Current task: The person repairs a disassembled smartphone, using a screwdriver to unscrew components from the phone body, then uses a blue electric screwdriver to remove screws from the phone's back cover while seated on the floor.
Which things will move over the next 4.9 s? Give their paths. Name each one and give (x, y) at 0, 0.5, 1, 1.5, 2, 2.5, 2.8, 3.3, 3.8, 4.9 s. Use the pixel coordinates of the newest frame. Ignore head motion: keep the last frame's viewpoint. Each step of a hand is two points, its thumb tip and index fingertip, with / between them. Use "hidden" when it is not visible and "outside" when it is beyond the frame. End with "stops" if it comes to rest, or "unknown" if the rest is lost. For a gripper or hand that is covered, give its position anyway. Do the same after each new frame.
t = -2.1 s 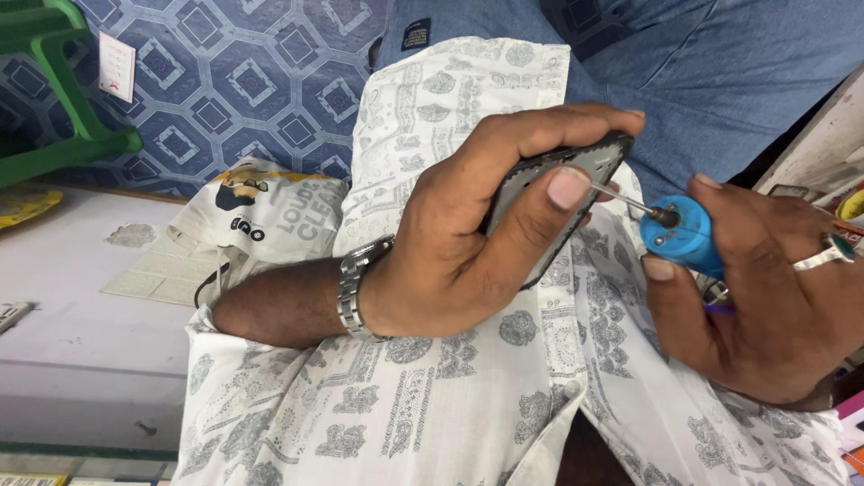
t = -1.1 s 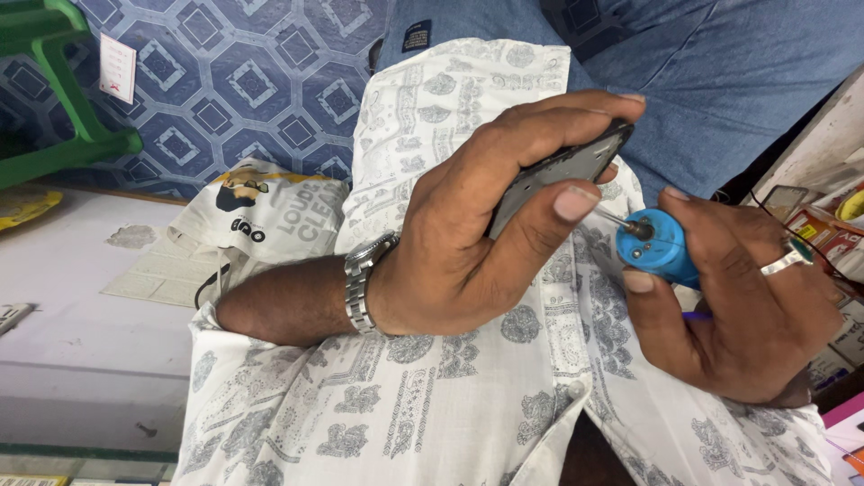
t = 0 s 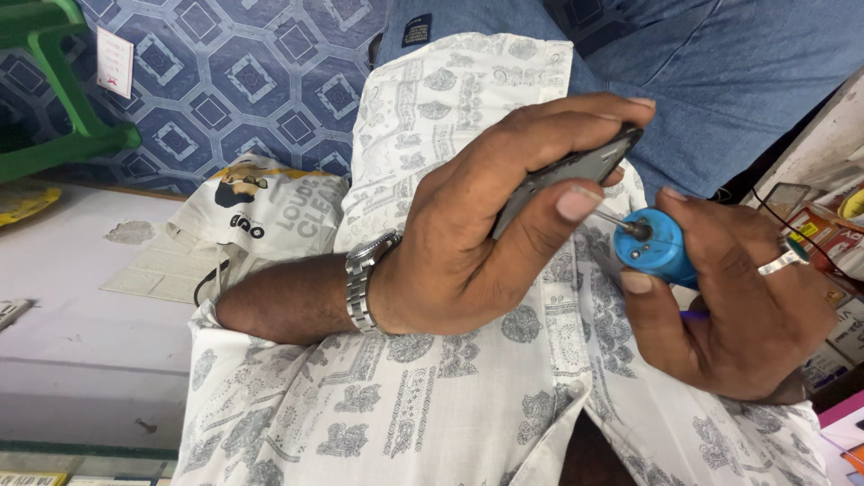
blue electric screwdriver: (653, 244) (659, 242) (649, 238) (650, 237) (644, 242) (645, 242) (643, 242) (643, 241) (639, 243) (627, 238)
right hand: (632, 254)/(665, 199) (634, 254)/(670, 196) (632, 250)/(660, 190) (628, 247)/(662, 192) (626, 252)/(657, 198) (627, 251)/(656, 199) (625, 254)/(656, 198) (627, 251)/(656, 196) (620, 256)/(651, 200) (609, 252)/(638, 194)

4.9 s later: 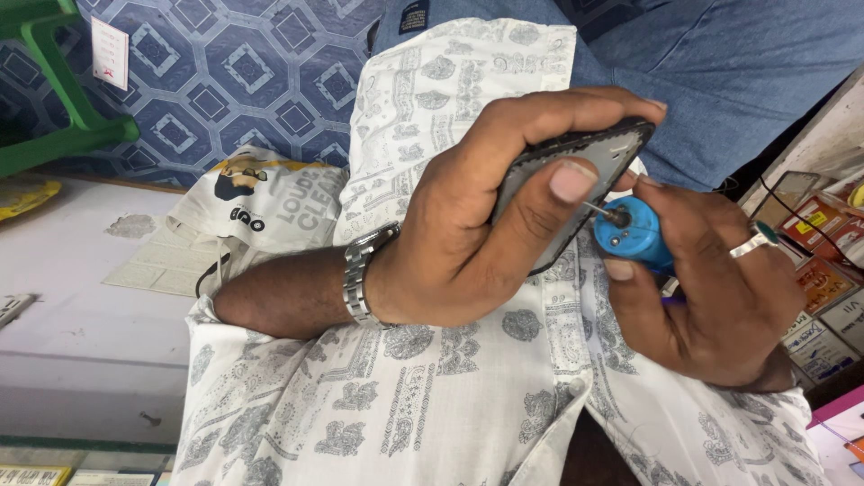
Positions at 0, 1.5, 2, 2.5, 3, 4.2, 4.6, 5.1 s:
left hand: (565, 183)/(584, 135) (563, 179)/(583, 134) (562, 181)/(585, 132) (563, 184)/(586, 137) (557, 171)/(586, 124) (557, 174)/(577, 117) (558, 173)/(578, 107) (555, 177)/(574, 110)

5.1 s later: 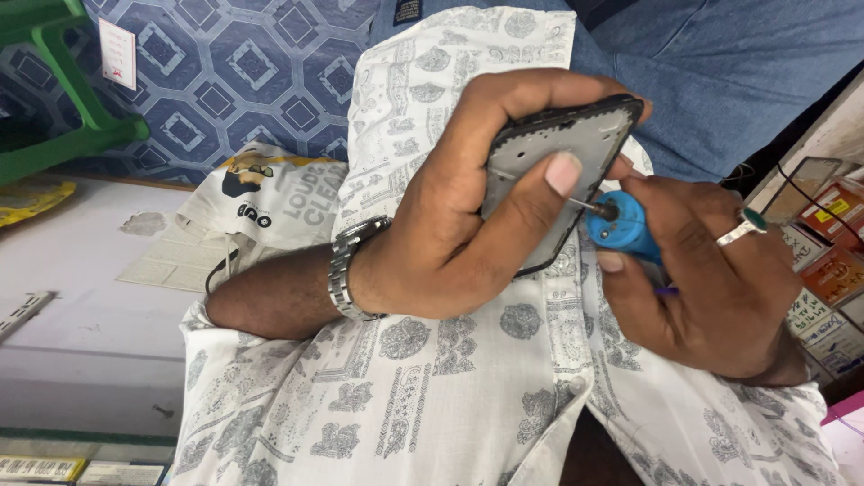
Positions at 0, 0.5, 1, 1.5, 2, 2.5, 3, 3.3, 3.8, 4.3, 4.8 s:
left hand: (555, 172)/(574, 102) (546, 174)/(568, 102) (537, 179)/(566, 79) (566, 177)/(576, 103) (540, 179)/(573, 71) (527, 187)/(555, 84) (560, 186)/(575, 97) (554, 182)/(570, 91) (567, 182)/(577, 102) (560, 181)/(577, 87) (556, 183)/(567, 93)
right hand: (608, 240)/(631, 180) (606, 246)/(626, 187) (598, 252)/(618, 190) (609, 239)/(632, 180) (608, 254)/(630, 191) (601, 260)/(624, 195) (605, 243)/(629, 185) (607, 257)/(627, 191) (613, 234)/(643, 175) (612, 248)/(631, 186) (610, 246)/(633, 187)

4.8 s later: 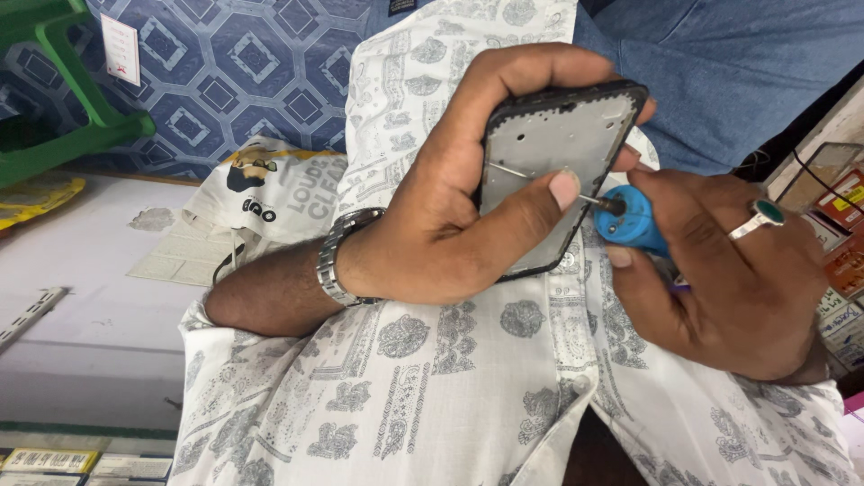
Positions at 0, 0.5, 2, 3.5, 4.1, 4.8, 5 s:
grey phone frame with black rim: (551, 167) (550, 166) (540, 159) (620, 114) (551, 73) (486, 38) (492, 65)
blue electric screwdriver: (629, 220) (620, 228) (649, 207) (713, 162) (721, 173) (751, 164) (812, 206)
left hand: (561, 174)/(573, 75) (539, 179)/(554, 54) (568, 162)/outside outside outside outside outside
right hand: (619, 238)/(643, 176) (608, 253)/(630, 184) (631, 225)/(654, 153) (636, 173)/(664, 126) (657, 198)/(684, 134) (769, 154)/(743, 75) (777, 240)/(806, 134)

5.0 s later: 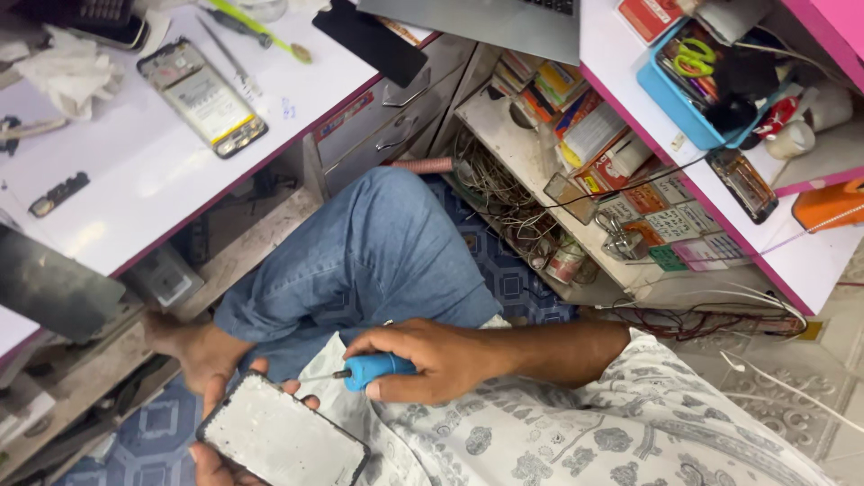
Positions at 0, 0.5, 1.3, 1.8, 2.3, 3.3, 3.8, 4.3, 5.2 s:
grey phone frame with black rim: (282, 437) outside outside outside outside outside outside outside outside
blue electric screwdriver: (378, 370) (333, 391) (367, 365) (390, 357) (360, 454) outside outside outside outside
left hand: (186, 444)/(210, 379) outside/(181, 400) outside/(216, 410) outside/(224, 408) outside/(153, 436) outside outside outside outside
right hand: (375, 397)/(347, 363) (347, 413)/(308, 371) (389, 382)/(337, 341) (417, 379)/(371, 338) (376, 469)/(334, 434) outside/(325, 463) outside/(324, 459) outside/(307, 464) outside/(319, 463)

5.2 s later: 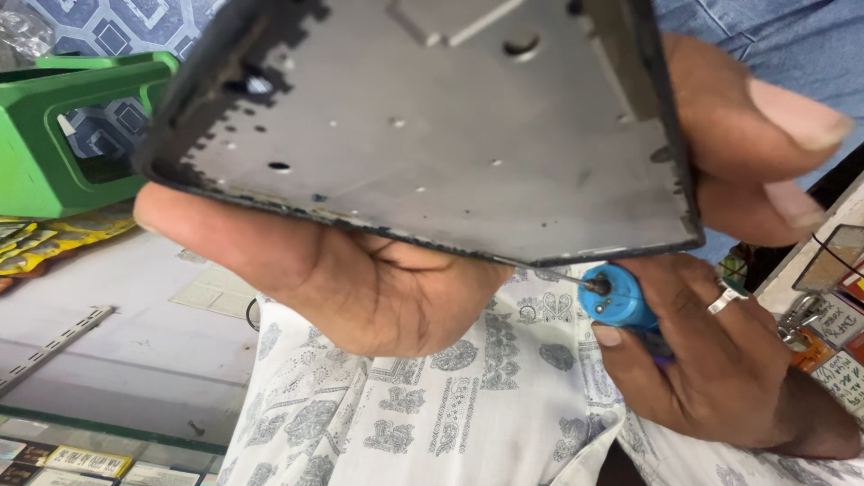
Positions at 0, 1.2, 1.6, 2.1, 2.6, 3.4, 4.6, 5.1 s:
grey phone frame with black rim: (452, 128) (476, 120) (518, 85) (695, 226) (723, 290) (576, 185) (530, 54) outside
blue electric screwdriver: (617, 297) (605, 291) (645, 294) (842, 269) (853, 298) (820, 283) (729, 136) (805, 152)
left hand: (246, 150)/(524, 61) (194, 163)/(524, 80) (258, 106)/outside (528, 277)/outside (603, 343)/(753, 47) (483, 120)/(571, 28) outside outside
right hand: (602, 328)/(629, 251) (587, 315)/(606, 246) (626, 319)/(643, 241) (795, 284)/outside (788, 305)/outside (766, 306)/(829, 227) (686, 170)/(716, 132) (771, 181)/(791, 143)

